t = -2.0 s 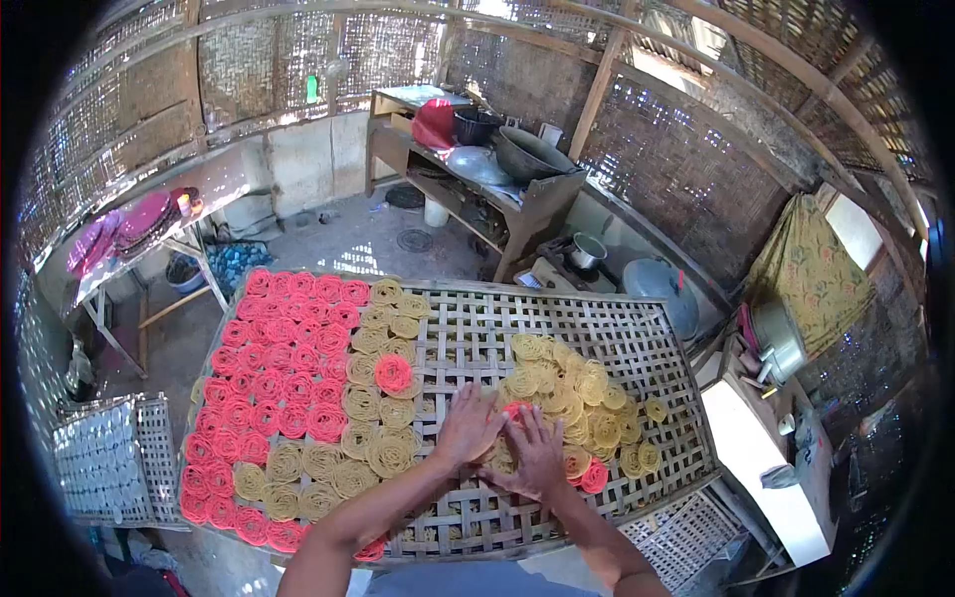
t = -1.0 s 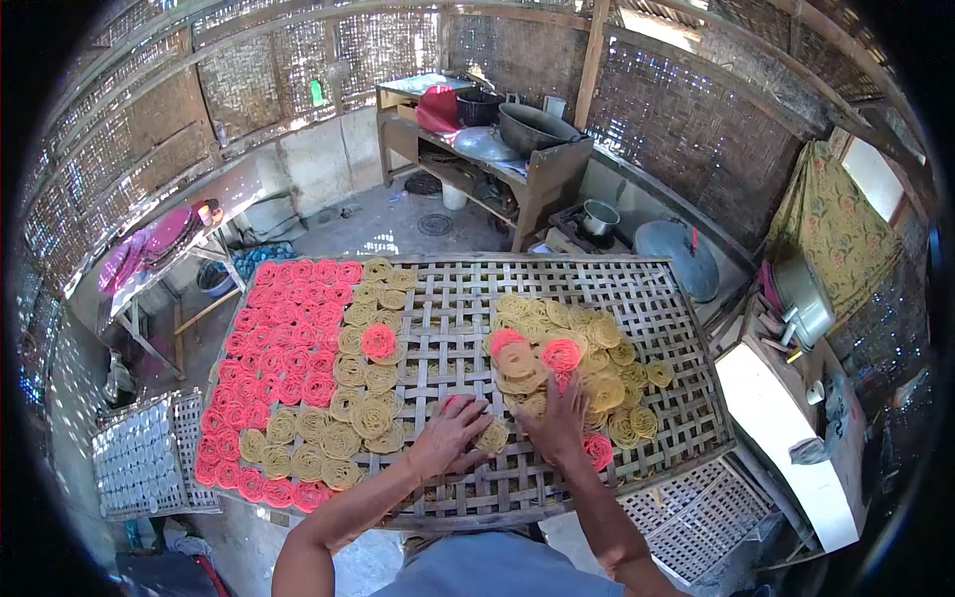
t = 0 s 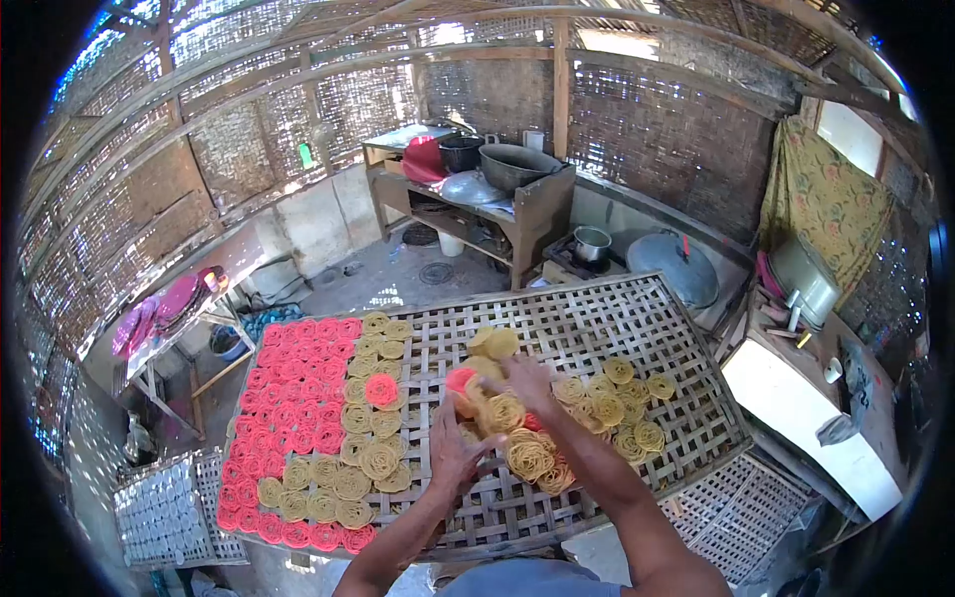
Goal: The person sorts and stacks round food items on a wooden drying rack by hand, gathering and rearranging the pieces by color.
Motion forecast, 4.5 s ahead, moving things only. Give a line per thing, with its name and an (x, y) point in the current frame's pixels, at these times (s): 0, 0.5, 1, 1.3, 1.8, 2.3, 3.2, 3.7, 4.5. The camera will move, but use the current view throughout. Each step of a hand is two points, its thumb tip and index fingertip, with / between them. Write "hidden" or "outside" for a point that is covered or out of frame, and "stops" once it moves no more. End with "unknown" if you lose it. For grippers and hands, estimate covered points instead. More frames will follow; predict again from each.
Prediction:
bunch of yellow crackers: (500, 403) (483, 401) (556, 380) (570, 383) (557, 382) stops
bunch of yellow crackers: (372, 448) (372, 448) (372, 448) (372, 448) (372, 448) (372, 448) (366, 454) (372, 424) (401, 429)
left hand: (497, 437)/(449, 397) (465, 408)/(444, 388) (523, 389)/(511, 362) (529, 399)/(519, 376) (522, 421)/(515, 382) (395, 535)/(353, 497) (344, 504)/(342, 489) (314, 436)/(311, 428) (352, 417)/(359, 418)
right hand: (481, 383)/(499, 359) (499, 444)/(509, 391) (577, 398)/(599, 372) (623, 364)/(641, 345) (571, 418)/(588, 384) (436, 511)/(428, 462) (390, 467)/(374, 443) (405, 410)/(409, 396) (438, 418)/(439, 402)

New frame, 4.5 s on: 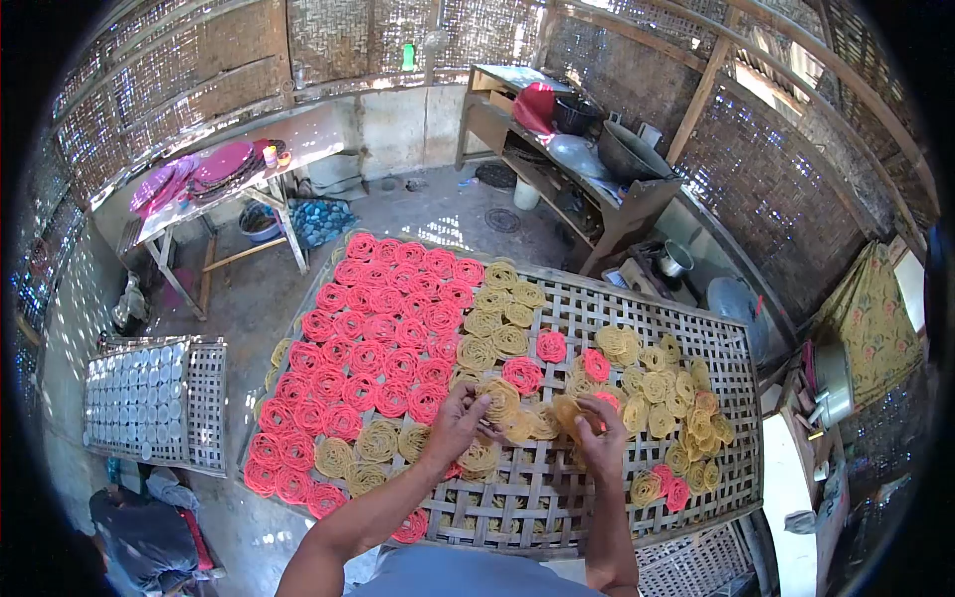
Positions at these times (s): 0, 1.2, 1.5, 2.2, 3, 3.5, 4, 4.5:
handful of yellow crackers: (500, 306) (493, 316) (496, 313) (486, 330) (487, 337) (484, 347) (480, 365) (485, 359)
left hand: (488, 397)/(489, 397) (500, 420)/(486, 377) (499, 414)/(482, 370) (499, 409)/(475, 365) unknown
right hand: (579, 417)/(585, 401) (490, 271)/(510, 262) (489, 265)/(506, 268) (481, 295)/(495, 284) (473, 296)/(484, 295) (470, 303)/(483, 300) (458, 333)/(470, 330) (495, 309)/(501, 321)

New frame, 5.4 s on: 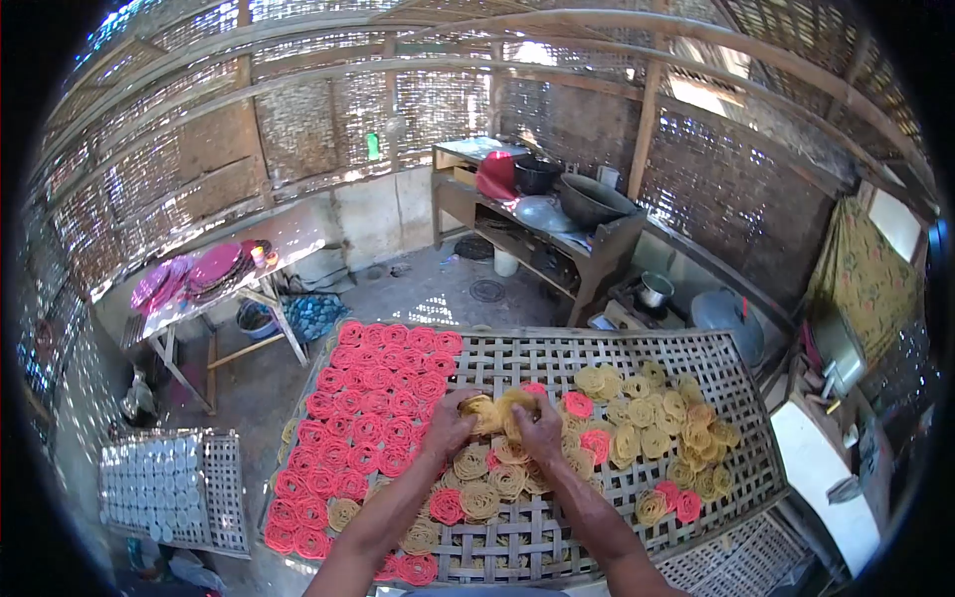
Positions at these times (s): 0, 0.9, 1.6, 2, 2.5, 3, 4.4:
handful of yellow crackers: (498, 413) (511, 397) (522, 389) hidden hidden hidden hidden
bunch of yellow and pink crackers: hidden hidden hidden (562, 444) (558, 440) (554, 438) (526, 422)
left hand: (479, 416)/(479, 390) (508, 401)/(496, 391) (511, 415)/(498, 384) (524, 492)/(524, 441) (518, 437)/(528, 412) (509, 495)/(511, 463) (526, 443)/(522, 426)
right hand: (515, 407)/(525, 396) (562, 380)/(573, 372) (537, 392)/(550, 391) (586, 441)/(625, 409) (570, 427)/(589, 407) (510, 483)/(526, 421) (538, 438)/(556, 410)

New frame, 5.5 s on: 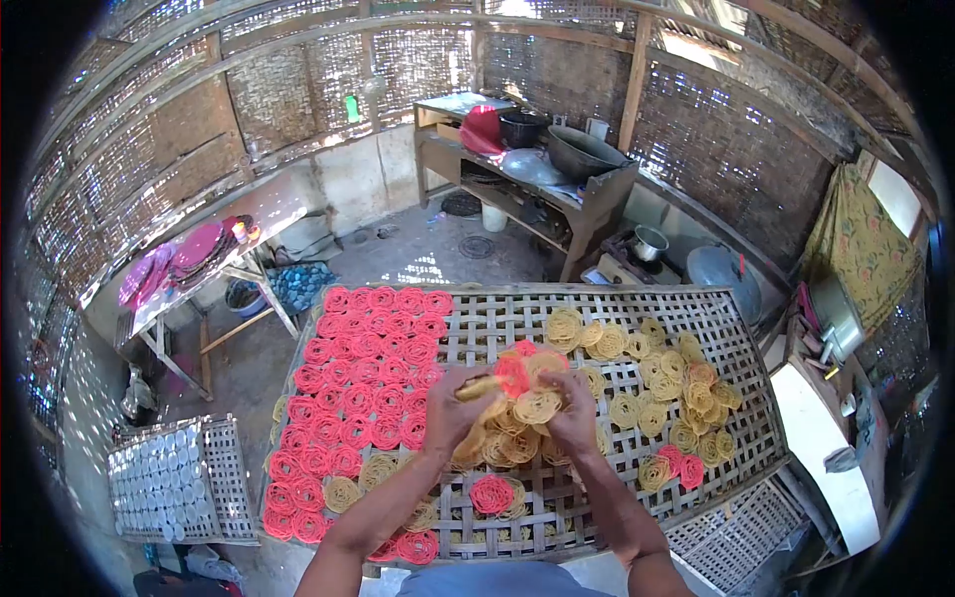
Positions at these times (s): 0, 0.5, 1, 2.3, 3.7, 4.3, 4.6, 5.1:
bunch of yellow and pink crackers: (515, 388) (501, 410) stops
bunch of pink and yellow crackers: (366, 490) (366, 490) (396, 494) (423, 434) (350, 469) (367, 459) (402, 420) (416, 417)
left hand: (497, 397)/(489, 372) (431, 520)/(407, 451) (413, 556)/(377, 500) (381, 478)/(363, 461) (290, 465)/(272, 455) (337, 436)/(325, 428) (360, 415)/(373, 414) (376, 415)/(372, 396)
right hand: (529, 408)/(542, 379) (490, 477)/(493, 431) (421, 510)/(414, 461) (427, 440)/(433, 412) (368, 542)/(344, 486) (378, 493)/(369, 472) (395, 443)/(398, 419) (421, 429)/(426, 400)

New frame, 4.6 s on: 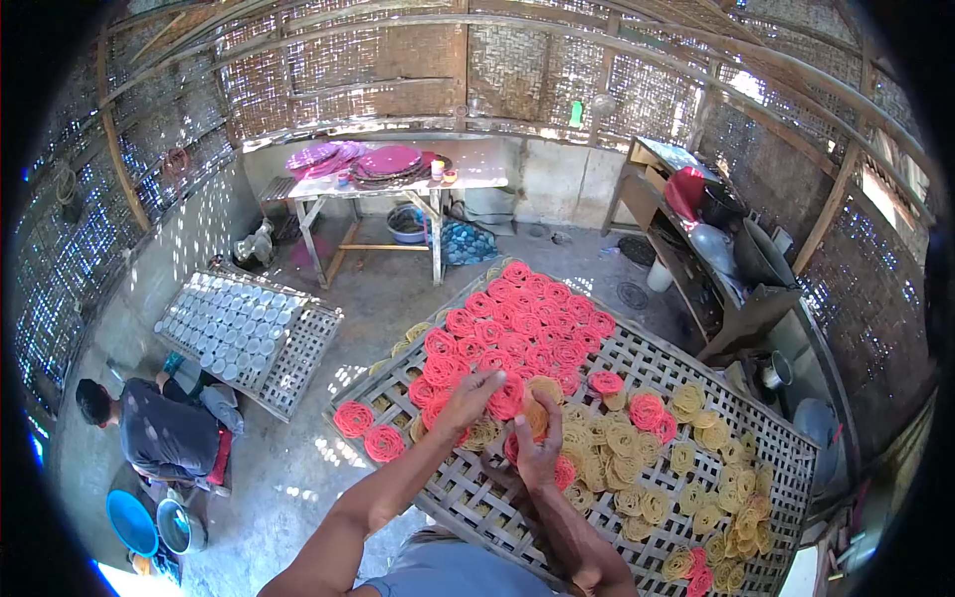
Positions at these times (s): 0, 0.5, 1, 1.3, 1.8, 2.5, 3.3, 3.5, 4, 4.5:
bunch of pink and yellow crackers: (516, 401) (527, 405) (495, 416) (484, 405) (520, 405) (543, 406) (526, 374) (531, 373) (564, 390) (568, 398)
left hand: (502, 376)/(509, 381) (524, 383)/(525, 366) (465, 429)/(436, 373) (458, 413)/(430, 360) (521, 390)/(510, 364) (538, 409)/(535, 378) (494, 332)/(492, 341) (509, 333)/(506, 341) (529, 368)/(525, 366) (530, 366)/(542, 368)
right hand: (520, 415)/(534, 397) (543, 416)/(563, 395) (530, 414)/(553, 390) (527, 415)/(547, 393) (543, 411)/(557, 391) (585, 402)/(584, 393) (560, 398)/(564, 385) (549, 402)/(551, 395) (606, 387)/(615, 383) (588, 386)/(593, 377)

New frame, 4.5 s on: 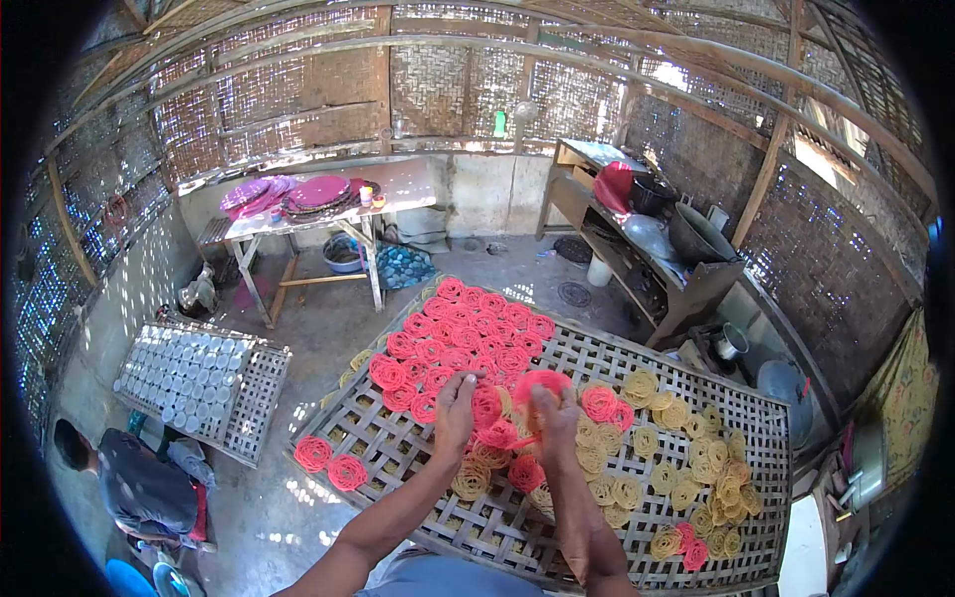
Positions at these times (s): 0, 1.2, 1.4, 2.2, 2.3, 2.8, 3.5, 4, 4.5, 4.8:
bunch of pink and yellow crackers: (515, 403) (561, 425) (521, 441) (523, 418) (530, 421) (525, 411) (499, 424) stops
pair of pink spiral crackers: (330, 463) (330, 463) (330, 463) (330, 463) (330, 463) (330, 463) (330, 463) (333, 462) (327, 458) (365, 409)
left hand: (471, 378)/(484, 378) (482, 495)/(479, 441) (487, 486)/(483, 438) (499, 488)/(498, 430) (500, 483)/(504, 436) (523, 430)/(518, 412) (359, 461)/(319, 422) (349, 478)/(324, 442) (329, 459)/(319, 437) (370, 410)/(365, 393)
right hand: (531, 388)/(536, 379) (574, 383)/(583, 377) (502, 427)/(520, 402) (526, 420)/(530, 395) (534, 412)/(538, 385) (532, 407)/(531, 394) (532, 430)/(549, 397) (448, 477)/(453, 441) (435, 483)/(436, 454) (449, 452)/(451, 425)

